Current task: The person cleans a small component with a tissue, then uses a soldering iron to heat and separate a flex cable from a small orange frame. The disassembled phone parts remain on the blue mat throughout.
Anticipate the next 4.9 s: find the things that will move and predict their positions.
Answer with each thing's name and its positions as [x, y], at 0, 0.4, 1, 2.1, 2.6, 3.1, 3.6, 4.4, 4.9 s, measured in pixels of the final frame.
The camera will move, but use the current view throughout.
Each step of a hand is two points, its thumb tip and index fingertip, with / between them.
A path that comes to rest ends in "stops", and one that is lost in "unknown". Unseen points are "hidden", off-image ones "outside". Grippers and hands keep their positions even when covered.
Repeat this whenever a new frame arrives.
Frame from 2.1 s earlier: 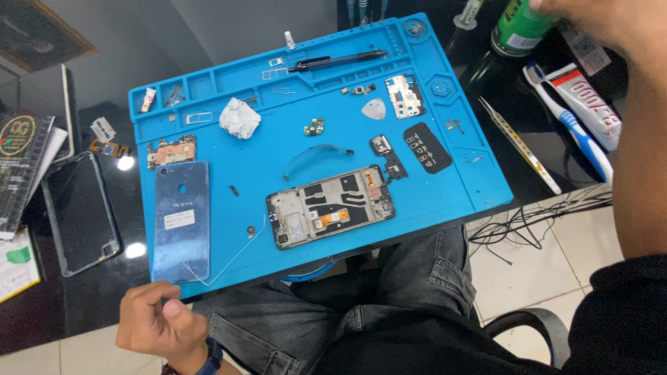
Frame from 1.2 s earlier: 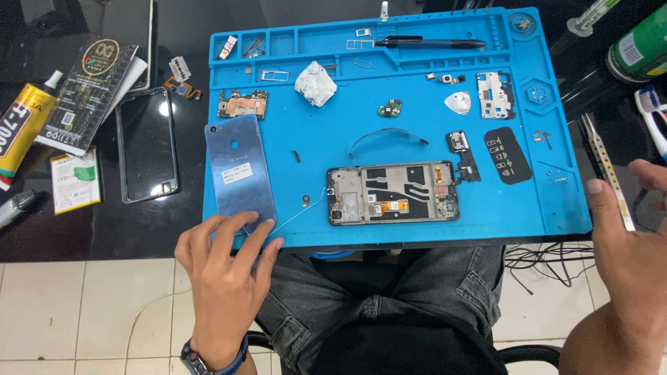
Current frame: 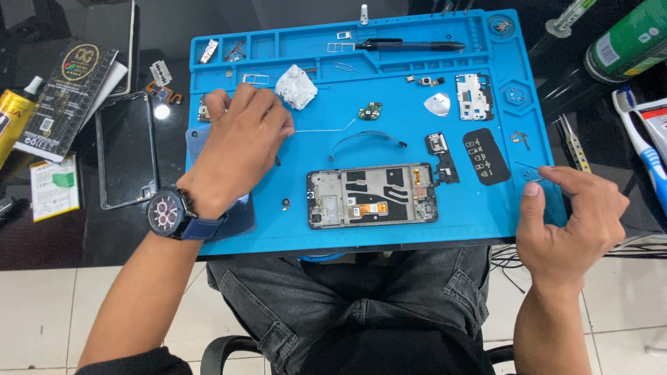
crumpled white tissue: [296, 87] [301, 89] [184, 238] [313, 288] hidden hidden hidden hidden [354, 290]
left hand: [286, 131]/[280, 128] [300, 95]/[293, 78] [156, 236]/[182, 241] [334, 274]/[323, 287] [340, 251]/[330, 264] [324, 242]/[319, 251] [324, 238]/[321, 245] [337, 252]/[338, 257] [377, 282]/[374, 263]
right hand: [536, 181]/[544, 175] [535, 180]/[545, 174] [534, 182]/[543, 175] [538, 186]/[546, 176] [536, 180]/[544, 174] [534, 180]/[545, 172] [534, 177]/[541, 174] [446, 177]/[449, 176] [470, 188]/[475, 187]

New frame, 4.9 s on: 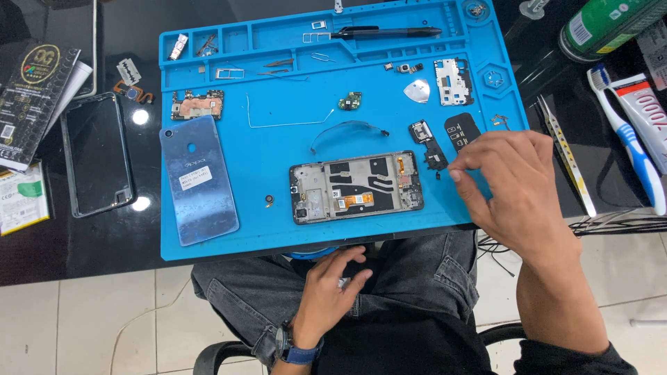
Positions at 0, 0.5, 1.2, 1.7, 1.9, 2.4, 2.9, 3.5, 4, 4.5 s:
crumpled white tissue: [344, 282] [349, 299] [346, 304] hidden hidden hidden [271, 300] [482, 204] [467, 202] [477, 199]
black and gold packet with white paper: [33, 102] [33, 102] [33, 102] [33, 102] [33, 102] [33, 102] [33, 102] [30, 85] [28, 87] outside
left hand: [365, 272]/[362, 253] [376, 290]/[374, 274] [353, 270]/[354, 277] [310, 248]/[302, 264] [325, 253]/[305, 272] [320, 268]/[327, 263] [269, 329]/[263, 287] [49, 131]/outside [49, 127]/[4, 89] outside
right hand: [450, 170]/[455, 169] [434, 232]/[444, 206] [372, 279]/[361, 267] [513, 208]/[520, 194] [509, 205]/[517, 200] [441, 261]/[441, 261] [301, 329]/[276, 290] [461, 206]/[477, 208] [447, 205]/[464, 201] [457, 202]/[473, 197]

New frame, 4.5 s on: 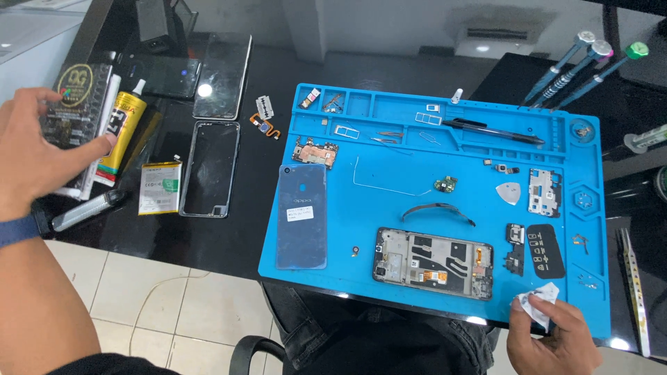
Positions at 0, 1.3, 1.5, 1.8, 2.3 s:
black and gold packet with white paper: [78, 115] [133, 171] [134, 173] [101, 193] [84, 237]
grey vape pen: [89, 210] [98, 194] [99, 192] [59, 212] [43, 261]
left hand: [109, 141]/[57, 101] [175, 212]/[89, 195] [172, 220]/[88, 199] [126, 240]/[60, 218] [94, 281]/[47, 271]

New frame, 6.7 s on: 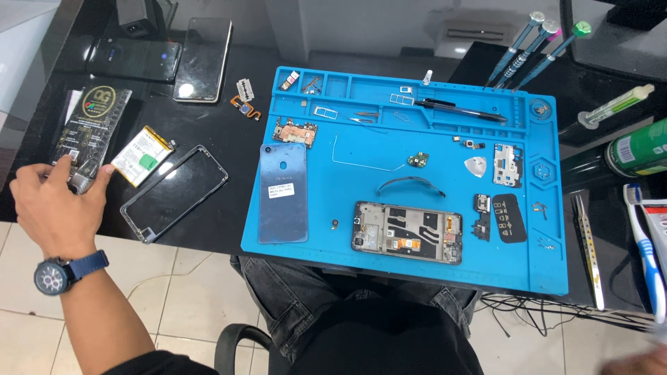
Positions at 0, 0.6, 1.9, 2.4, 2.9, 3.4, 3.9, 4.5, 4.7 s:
crumpled white tissue: hidden [545, 266] [536, 257] stops
black and gold packet with white paper: [90, 130] [84, 124] [124, 124] stops
grey vape pen: [79, 181] [73, 173] hidden [108, 45] [70, 158] [64, 167] [57, 159] [113, 175] [101, 163]
black smartphone: [135, 60] [135, 60] [156, 75] [100, 75] [56, 121] [59, 122] [61, 121] [92, 129] [92, 129]
left hand: [106, 170]/[68, 160] [98, 164]/[61, 159] [168, 58]/[116, 52] [123, 66]/[49, 20] [69, 175]/outside [71, 172]/[14, 135] [78, 158]/[4, 138] [129, 179]/[107, 159] [119, 166]/[92, 149]
right hand: [646, 312]/[653, 312] [537, 277]/[546, 265] [533, 269]/[535, 253] [540, 277]/[539, 260] [534, 275]/[534, 258] [535, 277]/[535, 258] [536, 276]/[535, 258] [533, 274]/[534, 256] [538, 276]/[538, 258]

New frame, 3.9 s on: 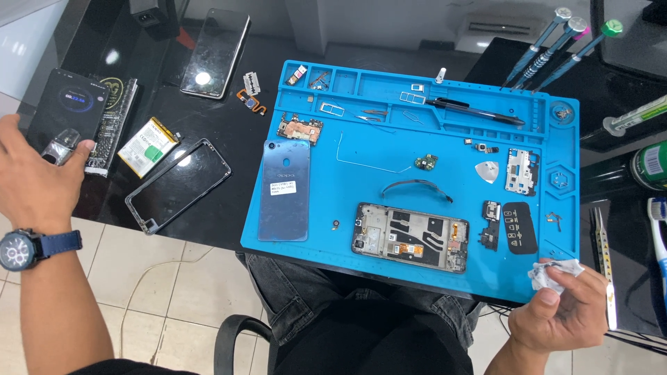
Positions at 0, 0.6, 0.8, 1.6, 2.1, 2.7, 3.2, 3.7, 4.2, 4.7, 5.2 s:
black and gold packet with white paper: [115, 123] [115, 123] [115, 123] [115, 123] [115, 123] [115, 123] [115, 123] [115, 123] [115, 123] [128, 110] [132, 109]
white phone battery: [148, 147] [148, 147] [148, 147] [148, 147] [148, 147] [148, 147] [154, 135] [136, 132] [134, 135] [126, 131] [125, 126]
grey vape pen: [60, 148] [113, 168] [102, 154] [75, 203] [92, 197] [74, 187] stops
black smartphone: [68, 109] [102, 120] stops
left hand: [90, 144]/[19, 123] [139, 167]/[117, 147] [130, 154]/[103, 136] [72, 219]/[74, 194] [66, 213]/[91, 194] [83, 189]/[85, 178] [162, 153]/[150, 141] [145, 146]/[128, 146] [140, 146]/[117, 140] [129, 141]/[101, 136] [119, 140]/[102, 136]

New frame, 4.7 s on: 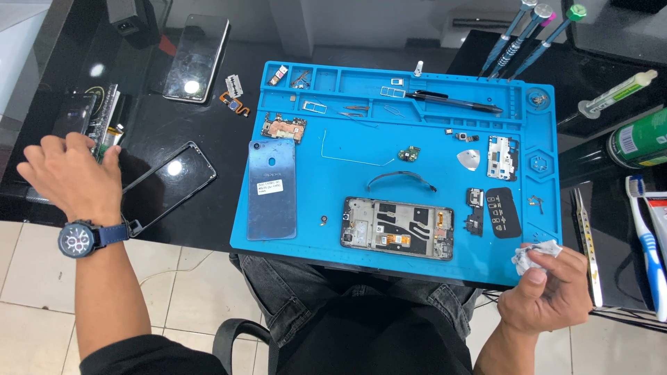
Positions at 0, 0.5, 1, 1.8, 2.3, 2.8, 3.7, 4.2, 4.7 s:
black and gold packet with white paper: [104, 115] [109, 114] [114, 115] [112, 114] [116, 107] [118, 105] [109, 126] stops
white phone battery: [110, 141] [110, 135] [105, 135] [103, 141] [104, 136] [105, 131] [123, 135] [173, 147] hidden
left hand: [115, 150]/[86, 147] [105, 150]/[87, 146] [100, 158]/[89, 159] [93, 161]/[82, 162] [119, 145]/[102, 133] [116, 145]/[100, 153] [141, 142]/[124, 142] [183, 101]/[167, 79] [209, 77]/[183, 57]

